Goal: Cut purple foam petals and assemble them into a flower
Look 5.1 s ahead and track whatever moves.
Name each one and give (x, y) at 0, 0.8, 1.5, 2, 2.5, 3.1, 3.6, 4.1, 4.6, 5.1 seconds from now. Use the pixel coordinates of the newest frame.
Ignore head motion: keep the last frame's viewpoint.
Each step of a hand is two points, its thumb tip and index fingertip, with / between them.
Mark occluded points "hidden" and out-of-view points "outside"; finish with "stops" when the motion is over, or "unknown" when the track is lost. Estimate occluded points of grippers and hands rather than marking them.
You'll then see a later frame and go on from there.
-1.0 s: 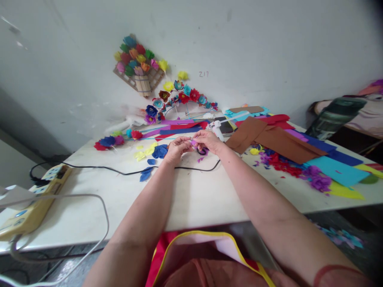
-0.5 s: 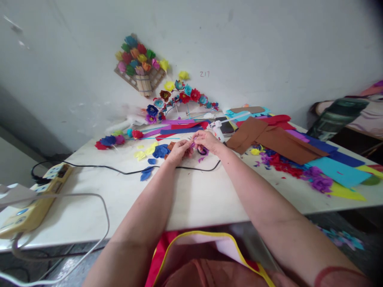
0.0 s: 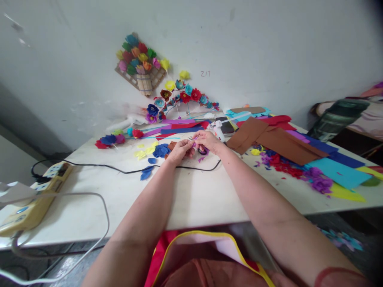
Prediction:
right hand: (196, 143)/(193, 139) (195, 143)/(193, 139) (195, 141)/(193, 138) (196, 139)/(195, 137) (197, 142)/(197, 137) (191, 142)/(197, 144) (191, 139)/(198, 142) (191, 140)/(195, 142) (204, 150)/(203, 144) (205, 147)/(202, 141)

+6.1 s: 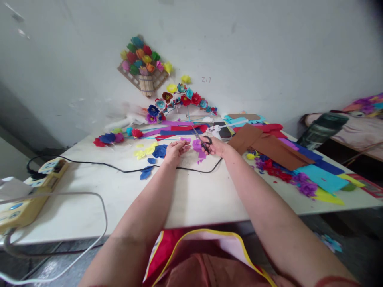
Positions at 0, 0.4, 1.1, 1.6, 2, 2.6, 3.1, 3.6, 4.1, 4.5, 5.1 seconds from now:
black-handled scissors: (202, 141) (200, 148) stops
right hand: (198, 135)/(202, 145) (199, 138)/(199, 149) (195, 146)/(196, 153) (193, 150)/(198, 153) (193, 152)/(198, 154) (193, 153)/(199, 154) (194, 154)/(197, 154) (191, 152)/(198, 154) (192, 148)/(197, 154) (192, 148)/(197, 154) (192, 153)/(198, 153)

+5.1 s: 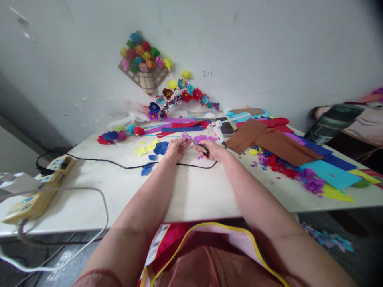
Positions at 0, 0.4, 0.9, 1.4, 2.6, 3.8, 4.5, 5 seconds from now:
small purple foam petal piece: (186, 137) (185, 137) (189, 139) (190, 142) stops
right hand: (192, 149)/(199, 149) (192, 150)/(199, 150) (196, 142)/(199, 149) (196, 148)/(199, 153) (196, 153)/(202, 153) (195, 152)/(201, 153) stops

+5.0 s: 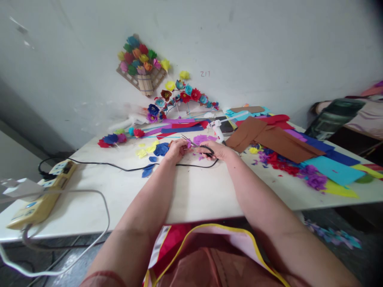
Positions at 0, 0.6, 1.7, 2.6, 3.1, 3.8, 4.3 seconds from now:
right hand: (194, 151)/(200, 152) (192, 151)/(200, 150) (198, 135)/(200, 142) (202, 143)/(201, 144) (196, 142)/(197, 145) stops

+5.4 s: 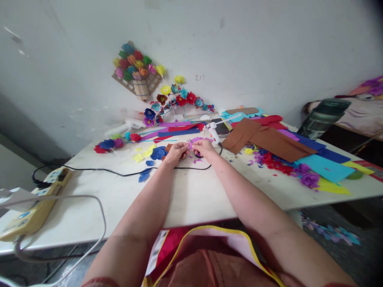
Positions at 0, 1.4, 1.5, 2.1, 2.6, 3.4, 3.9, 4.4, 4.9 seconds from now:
small purple foam petal piece: (190, 145) (190, 144) (190, 145) (192, 146) (193, 145) (192, 146) (192, 146) (178, 146) (177, 148)
left hand: (192, 145)/(189, 148) (192, 147)/(190, 144) (193, 147)/(190, 143) (195, 150)/(192, 143) (196, 150)/(192, 144) (193, 145)/(188, 148) (194, 146)/(189, 149) (177, 143)/(176, 145) (175, 148)/(174, 142)

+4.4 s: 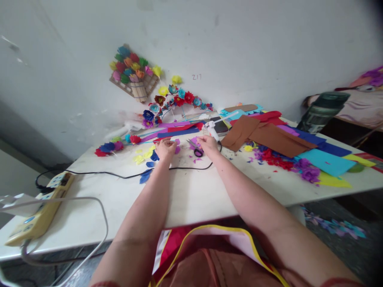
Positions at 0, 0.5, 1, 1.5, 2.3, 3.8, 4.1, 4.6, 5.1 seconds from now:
black-handled scissors: (196, 149) (196, 149) (196, 149) (196, 148) (195, 142) (200, 140) (199, 143) (199, 149) (199, 149)
left hand: (176, 143)/(176, 145) (175, 148)/(173, 142) (186, 153)/(193, 151) (189, 149)/(191, 148) (187, 149)/(188, 149) (191, 149)/(192, 150) (189, 145)/(190, 146) (190, 145)/(189, 145) (192, 148)/(190, 147)

